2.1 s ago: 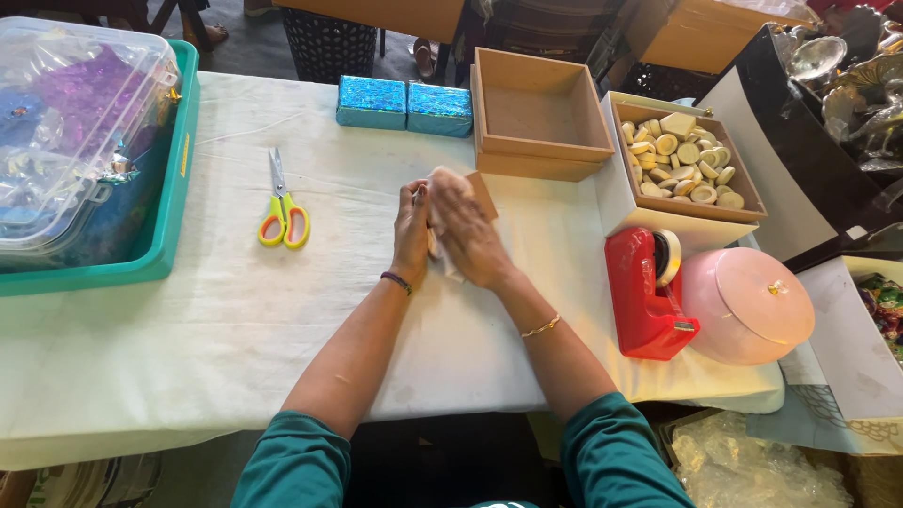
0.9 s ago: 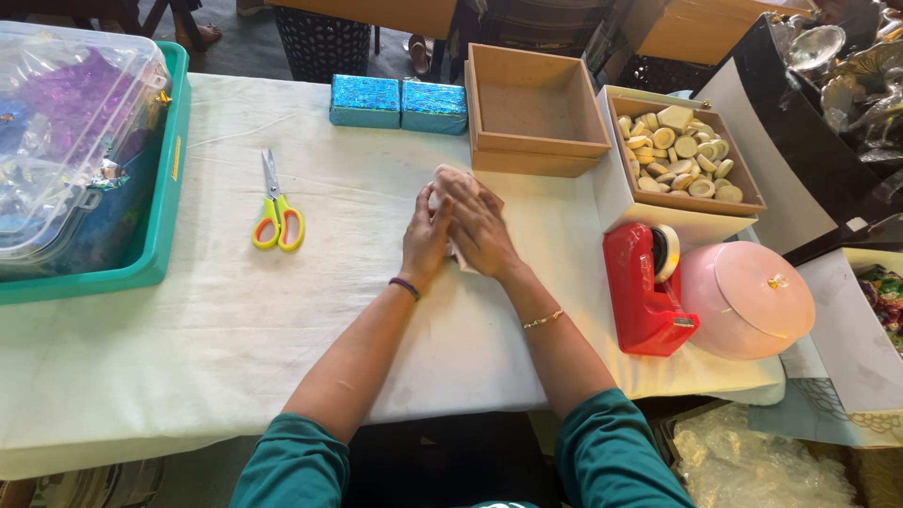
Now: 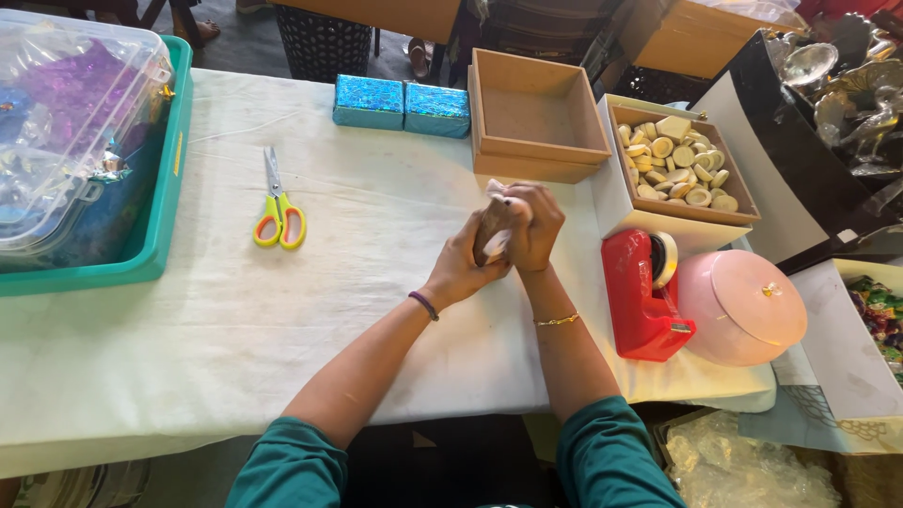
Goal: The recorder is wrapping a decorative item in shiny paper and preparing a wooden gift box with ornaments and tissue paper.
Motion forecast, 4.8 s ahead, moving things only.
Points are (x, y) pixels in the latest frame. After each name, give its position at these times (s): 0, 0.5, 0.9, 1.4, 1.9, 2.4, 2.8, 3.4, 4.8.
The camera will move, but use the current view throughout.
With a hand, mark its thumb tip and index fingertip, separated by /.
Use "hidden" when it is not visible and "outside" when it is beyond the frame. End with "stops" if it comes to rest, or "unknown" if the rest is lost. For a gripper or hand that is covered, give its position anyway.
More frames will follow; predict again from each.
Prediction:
pale pink wiping cloth: (501, 222) (505, 214) (499, 222) (500, 222) (499, 233) (510, 221) (472, 241) (469, 241) (503, 224)
left hand: (508, 266)/(494, 214) (506, 263)/(491, 214) (508, 266)/(492, 218) (509, 267)/(492, 219) (490, 245)/(471, 203) (494, 262)/(486, 236) (487, 263)/(480, 235) (485, 259)/(479, 230) (487, 261)/(478, 228)
right hand: (513, 198)/(508, 194) (524, 189)/(507, 194) (511, 202)/(499, 198) (516, 202)/(501, 196) (530, 196)/(500, 193) (514, 199)/(508, 203) (479, 213)/(480, 214) (476, 212)/(476, 213) (499, 206)/(503, 201)

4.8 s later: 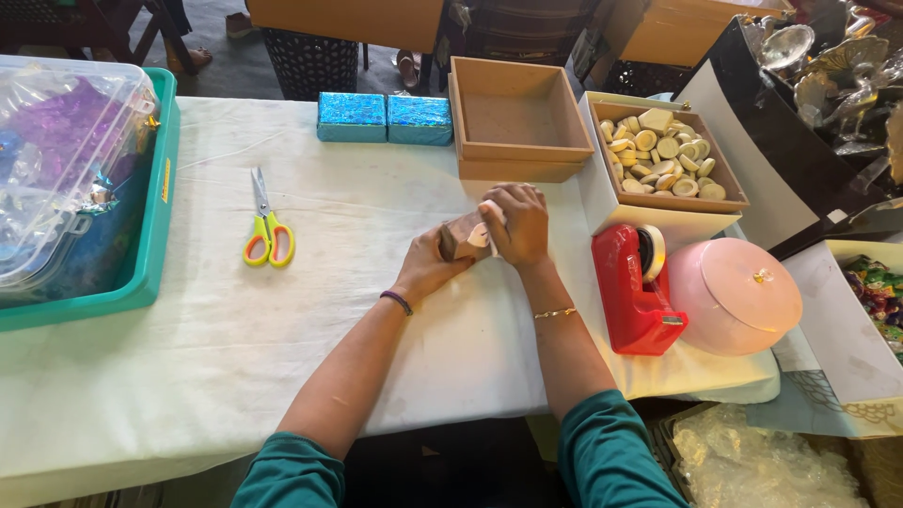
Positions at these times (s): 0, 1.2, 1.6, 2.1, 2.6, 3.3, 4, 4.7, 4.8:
pale pink wiping cloth: (485, 223) (503, 217) (504, 215) (461, 242) (454, 246) (481, 231) (503, 213) (470, 231) (483, 223)
right hand: (479, 205)/(484, 199) (505, 192)/(501, 199) (511, 191)/(506, 192) (450, 230)/(460, 211) (446, 229)/(451, 217) (474, 219)/(475, 208) (526, 188)/(497, 202) (461, 224)/(471, 207) (475, 215)/(482, 204)

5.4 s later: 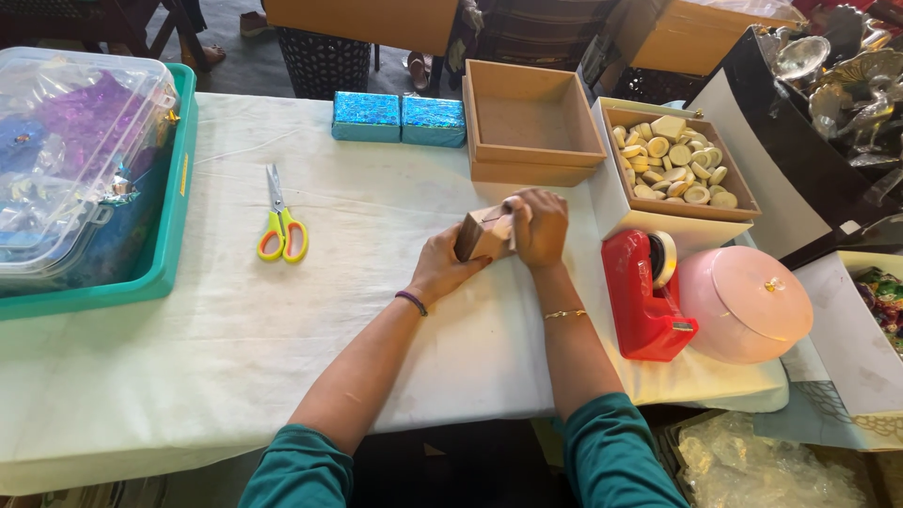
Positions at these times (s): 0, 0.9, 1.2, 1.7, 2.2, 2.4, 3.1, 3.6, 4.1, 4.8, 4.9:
small wooden box with hinged lid: (484, 233) (470, 241) (480, 234) (472, 239) (471, 229) (475, 227) (451, 216) (451, 213) (447, 221) stops
pale pink wiping cloth: (506, 219) (469, 231) (502, 219) (472, 233) (494, 201) (521, 205) (439, 220) (426, 219) (447, 213) (438, 220) (437, 221)
left hand: (490, 261)/(478, 231) (485, 260)/(477, 235) (487, 259)/(476, 235) (486, 259)/(475, 219) (474, 231)/(460, 214) (471, 226)/(452, 214) (422, 195)/(416, 187) (411, 198)/(415, 191) (419, 198)/(424, 197) (409, 198)/(422, 199) (407, 198)/(421, 199)
right hand: (509, 203)/(507, 206) (482, 208)/(479, 204) (500, 206)/(499, 207) (469, 220)/(473, 206) (507, 187)/(507, 188) (541, 173)/(537, 178) (437, 229)/(439, 214) (442, 228)/(426, 203) (448, 224)/(447, 193) (454, 224)/(451, 198) (449, 235)/(437, 208)

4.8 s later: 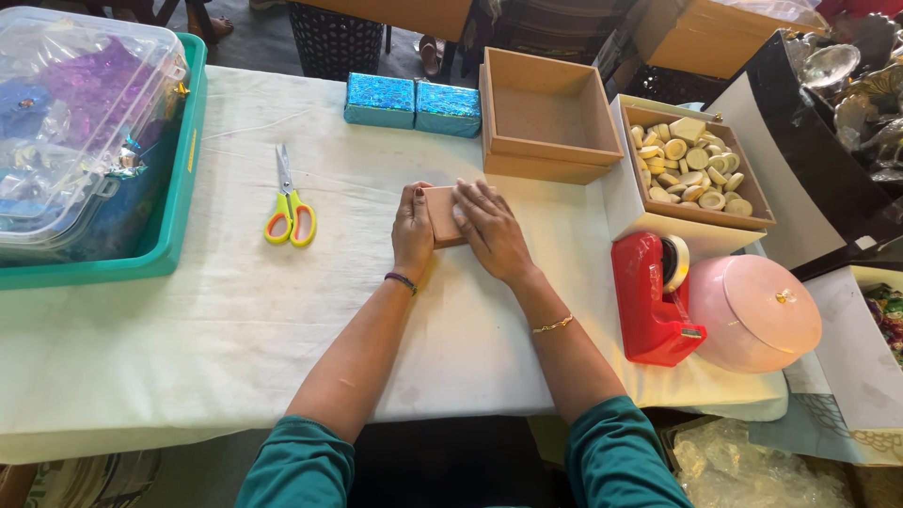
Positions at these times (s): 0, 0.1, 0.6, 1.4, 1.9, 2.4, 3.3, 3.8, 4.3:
small wooden box with hinged lid: (451, 214) (455, 214) (460, 212) (447, 216) (471, 226) (442, 193) (481, 219) (484, 222) (465, 207)
pale pink wiping cloth: (447, 213) (446, 214) (443, 208) (453, 205) (493, 184) (493, 200) (503, 187) (507, 189) (485, 227)
left hand: (417, 189)/(430, 190) (415, 189)/(429, 190) (418, 188)/(433, 188) (419, 190)/(428, 189) (470, 206)/(457, 199) (403, 178)/(396, 165) (464, 201)/(476, 179) (467, 203)/(480, 184) (467, 207)/(450, 157)
right hand: (463, 218)/(460, 190) (457, 228)/(446, 200) (447, 227)/(446, 190) (465, 209)/(468, 182) (495, 192)/(495, 168) (475, 209)/(493, 172) (504, 190)/(506, 156) (501, 197)/(496, 162) (488, 209)/(488, 182)

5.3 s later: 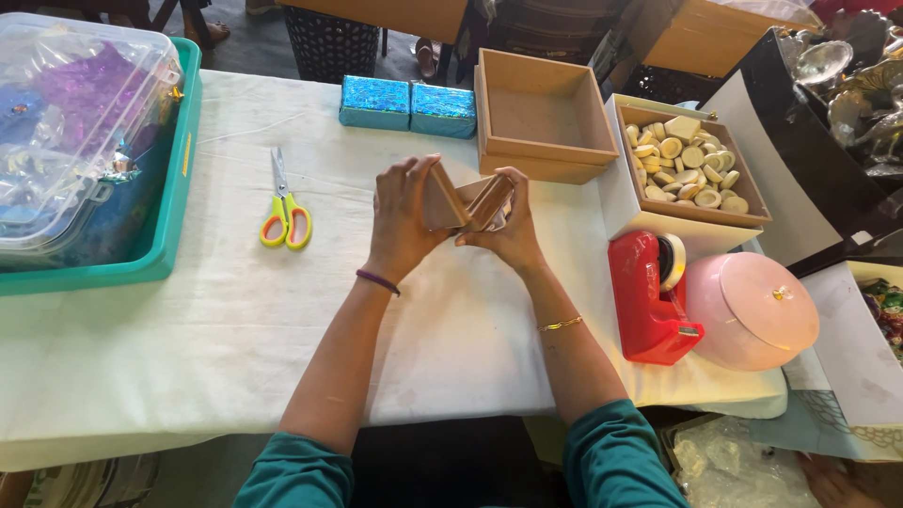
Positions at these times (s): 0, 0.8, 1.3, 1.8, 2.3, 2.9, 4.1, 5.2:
small wooden box with hinged lid: (464, 202) (452, 206) (479, 233) (480, 229) (479, 228) (474, 228) (463, 235) (457, 233)
pale pink wiping cloth: (499, 217) (492, 223) (475, 216) (473, 217) (473, 217) (466, 235) (492, 242) (362, 192)
left hand: (455, 230)/(435, 155) (424, 187)/(434, 186) (452, 202)/(461, 206) (459, 202)/(462, 210) (459, 202)/(458, 210) (454, 198)/(458, 204) (446, 202)/(441, 203) (343, 161)/(353, 169)
right hand: (459, 236)/(509, 166) (452, 252)/(463, 219) (482, 228)/(470, 212) (470, 215)/(473, 202) (471, 219)/(472, 200) (466, 230)/(465, 212) (525, 230)/(520, 207) (450, 279)/(451, 264)

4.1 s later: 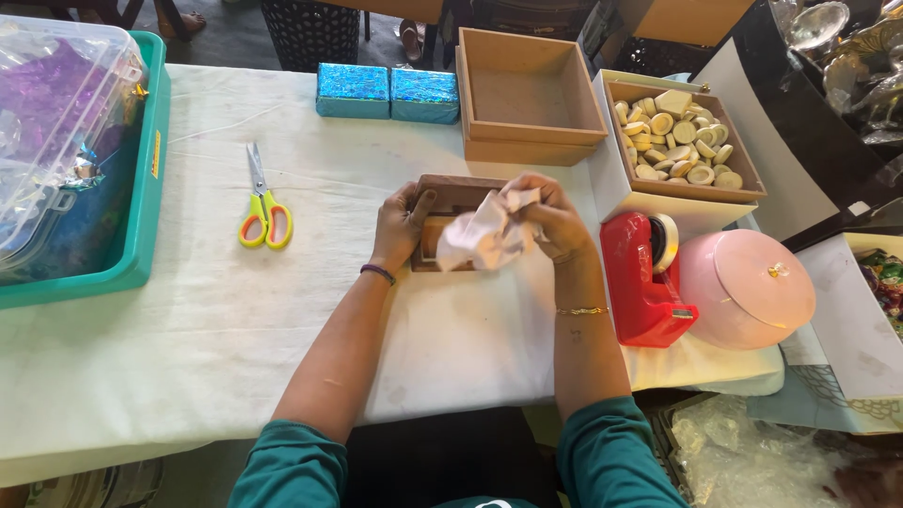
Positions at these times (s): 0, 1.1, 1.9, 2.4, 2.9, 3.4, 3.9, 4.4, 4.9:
pale pink wiping cloth: (484, 231) (347, 184) (362, 186) (367, 188) (365, 183) (366, 188) (366, 190) (462, 215) (461, 219)
small round cream disc: hidden hidden hidden (664, 106) (632, 98) (547, 180) (530, 253) (487, 207) (484, 213)
left hand: (436, 192)/(431, 193) (326, 153)/(337, 160) (350, 156)/(356, 167) (358, 158)/(361, 170) (363, 159)/(364, 171) (365, 160)/(362, 169) (347, 156)/(363, 162) (470, 214)/(472, 196) (469, 218)/(472, 196)
right hand: (517, 218)/(511, 194) (442, 271)/(442, 255) (638, 122)/(629, 99) (652, 102)/(660, 110) (634, 105)/(634, 95) (551, 187)/(541, 182) (523, 259)/(523, 250) (474, 224)/(481, 219) (483, 219)/(472, 194)

